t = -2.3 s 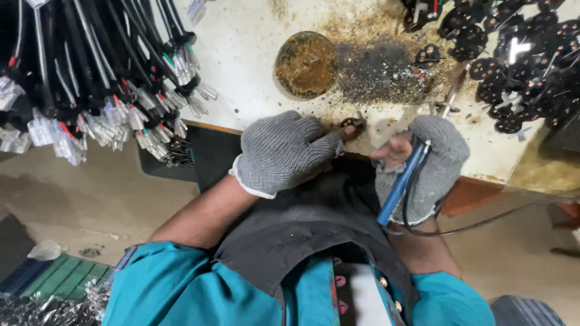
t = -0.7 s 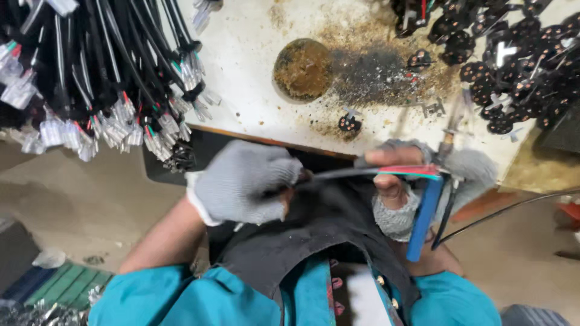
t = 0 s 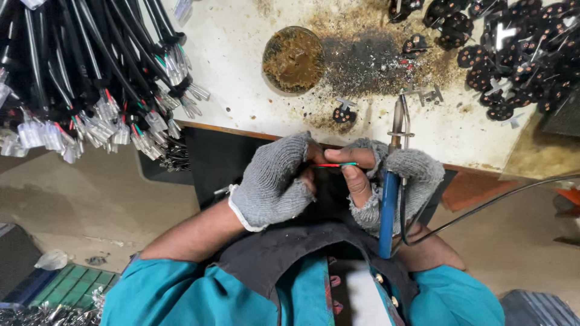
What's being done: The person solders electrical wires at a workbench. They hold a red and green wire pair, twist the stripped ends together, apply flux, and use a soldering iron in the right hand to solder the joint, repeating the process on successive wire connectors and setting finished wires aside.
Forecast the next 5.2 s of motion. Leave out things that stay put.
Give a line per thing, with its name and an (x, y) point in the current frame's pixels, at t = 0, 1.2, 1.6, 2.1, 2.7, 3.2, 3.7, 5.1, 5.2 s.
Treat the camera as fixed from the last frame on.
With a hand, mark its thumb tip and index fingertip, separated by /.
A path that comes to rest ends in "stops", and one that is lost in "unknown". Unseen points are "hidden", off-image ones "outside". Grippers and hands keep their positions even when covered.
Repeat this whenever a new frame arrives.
blue-handled soldering iron: (392, 174) (416, 159) (427, 165) (392, 139) (376, 136) (386, 166) (382, 173) (372, 172) (379, 175)
black cable with red and green wires: (304, 166) (304, 158) (278, 172) (226, 85) (275, 133) (297, 134) (308, 134) (314, 129) (313, 128)
left hand: (307, 179)/(312, 165) (321, 167)/(316, 151) (308, 156)/(303, 149) (266, 85)/(247, 84) (307, 135)/(297, 128) (313, 141)/(315, 125) (324, 140)/(317, 121) (329, 133)/(323, 114) (329, 136)/(324, 114)
right hand: (349, 168)/(347, 167) (333, 159)/(329, 152) (355, 157)/(368, 154) (336, 131)/(360, 122) (326, 115)/(346, 105) (360, 174)/(377, 143) (359, 166)/(370, 157) (351, 167)/(360, 154) (353, 178)/(364, 164)

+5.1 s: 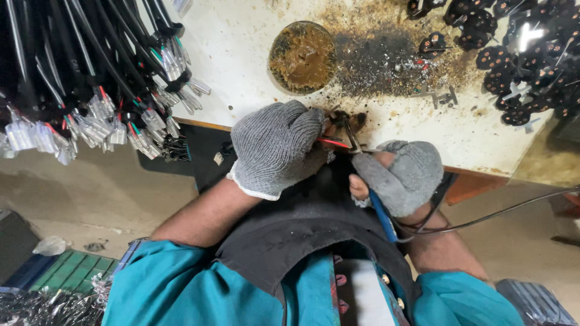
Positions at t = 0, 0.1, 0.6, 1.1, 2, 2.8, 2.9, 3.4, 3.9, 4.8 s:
blue-handled soldering iron: (368, 177) (376, 182) (367, 178) (363, 176) (416, 158) (419, 150) (408, 156) (406, 158) (397, 171) (399, 177)
black cable with red and green wires: (310, 138) (309, 136) (309, 138) (309, 138) (310, 140) (311, 155) (313, 156) (310, 156) (295, 167) (295, 171)
round black contact plate: (339, 118) (339, 118) (339, 118) (339, 118) (339, 118) (343, 143) (342, 136) (339, 125) (307, 124) (337, 148)
left hand: (325, 141)/(320, 123) (325, 144)/(320, 123) (326, 145)/(316, 127) (323, 142)/(318, 125) (323, 145)/(319, 124) (326, 164)/(323, 155) (328, 161)/(324, 154) (324, 165)/(323, 153) (317, 170)/(300, 170) (324, 196)/(312, 186)
right hand: (347, 173)/(355, 160) (350, 185)/(361, 171) (348, 182)/(360, 171) (349, 164)/(366, 183) (401, 148)/(395, 155) (353, 140)/(366, 143) (346, 165)/(366, 152) (348, 155)/(376, 152) (340, 162)/(343, 158) (337, 156)/(354, 141)

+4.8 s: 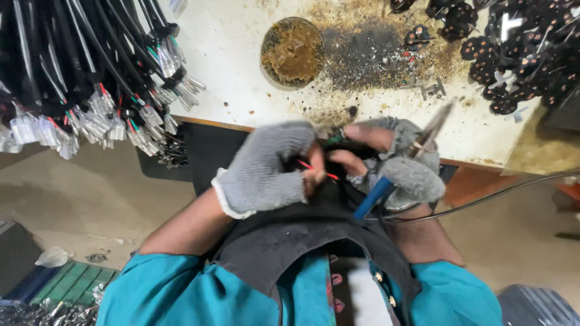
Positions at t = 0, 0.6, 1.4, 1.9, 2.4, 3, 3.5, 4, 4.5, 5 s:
blue-handled soldering iron: (399, 168) (379, 150) (373, 145) (373, 144) (375, 178) (361, 183) (363, 184) (365, 184) (362, 183) (360, 184)
black cable with red and green wires: (295, 161) (301, 140) (309, 135) (311, 137) stops
round black contact plate: (335, 136) (325, 127) (327, 121) (329, 122) stops
left hand: (322, 183)/(311, 175) (313, 152)/(308, 131) (316, 156)/(314, 125) (321, 148)/(320, 119) (324, 144)/(319, 122) (323, 147)/(322, 122) stops
right hand: (337, 148)/(353, 132) (406, 109)/(378, 116) (360, 121)/(342, 120) (362, 129)/(343, 118) (350, 204)/(358, 154) (347, 177)/(353, 194) (349, 173)/(359, 190) (345, 175)/(357, 195) (345, 181)/(354, 194) (352, 185)/(356, 190)

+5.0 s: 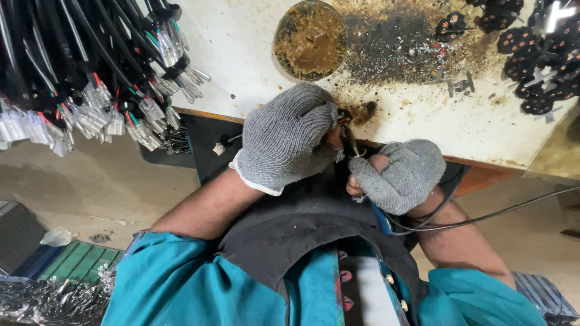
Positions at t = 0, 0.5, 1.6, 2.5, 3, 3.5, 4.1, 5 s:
blue-handled soldering iron: (365, 177) (484, 151) (420, 157) (391, 160) (397, 168) (421, 163) (407, 127) (409, 127)
black cable with red and green wires: (323, 131) (321, 127) (321, 128) (321, 127) (323, 127) (277, 147) outside hidden
round black contact plate: (343, 117) (341, 114) (341, 115) (341, 115) (341, 118) (338, 126) outside hidden
round black contact plate: (450, 26) (450, 26) (373, 126) (382, 96) (389, 93) (389, 93) (378, 106) (365, 102)
left hand: (332, 143)/(334, 114) (333, 130)/(332, 116) (334, 145)/(331, 117) (335, 144)/(330, 118) (332, 140)/(330, 120) (257, 168)/(261, 148) (364, 185)/(363, 175) (75, 97)/(23, 82)
right hand: (357, 177)/(361, 183) (427, 142)/(431, 146) (388, 130)/(385, 131) (374, 133)/(391, 131) (362, 133)/(360, 115) (366, 140)/(368, 128) (384, 107)/(380, 101) (360, 115)/(382, 96)

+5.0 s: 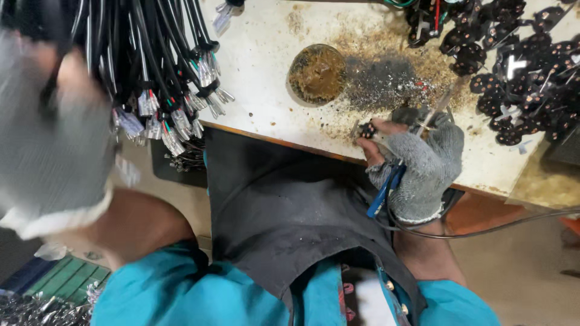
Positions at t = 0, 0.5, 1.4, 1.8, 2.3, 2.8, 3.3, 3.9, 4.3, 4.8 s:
blue-handled soldering iron: (407, 156) (406, 198) (412, 193) (414, 180) (419, 173) (424, 172) (416, 178) (417, 179) (437, 175) (395, 168)
black cable with red and green wires: (60, 36) (307, 188) (321, 181) (322, 187) (316, 169) (319, 169) (314, 174) (310, 171) (260, 129) (262, 141)
left hand: (140, 105)/(106, 91) (297, 224)/(309, 189) (337, 188)/(325, 189) (331, 200)/(346, 183) (339, 173)/(334, 167) (340, 180)/(335, 169) (345, 181)/(334, 169) (341, 180)/(338, 171) (292, 125)/(276, 128) (301, 122)/(288, 122)
right hand: (364, 143)/(384, 127) (352, 218)/(355, 198) (352, 193)/(356, 180) (357, 186)/(366, 181) (354, 175)/(365, 160) (362, 175)/(372, 168) (356, 183)/(363, 174) (356, 182)/(366, 174) (385, 153)/(406, 153) (359, 149)/(368, 150)

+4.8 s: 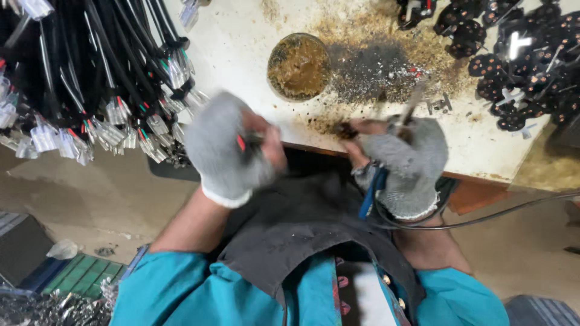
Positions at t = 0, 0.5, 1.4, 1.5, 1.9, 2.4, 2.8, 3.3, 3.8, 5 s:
blue-handled soldering iron: (387, 158) (389, 180) (373, 190) (373, 190) (374, 189) (378, 193) (374, 193) (419, 159) (410, 135) (421, 175)
black cable with red and green wires: (243, 141) (313, 145) (322, 145) (323, 145) (323, 143) (323, 144) (323, 145) (324, 142) (325, 142) (318, 166)
left hand: (284, 118)/(270, 120) (332, 158)/(321, 138) (342, 153)/(332, 129) (345, 152)/(331, 130) (343, 154)/(330, 129) (345, 151)/(329, 133) (339, 151)/(332, 131) (342, 153)/(333, 128) (344, 148)/(335, 130) (329, 178)/(332, 161)
right hand: (349, 141)/(358, 142) (360, 201)/(376, 161) (357, 176)/(370, 195) (357, 173)/(368, 194) (356, 180)/(368, 190) (354, 193)/(359, 187) (358, 182)/(371, 196) (386, 139)/(389, 149) (351, 153)/(412, 120) (359, 161)/(361, 161)

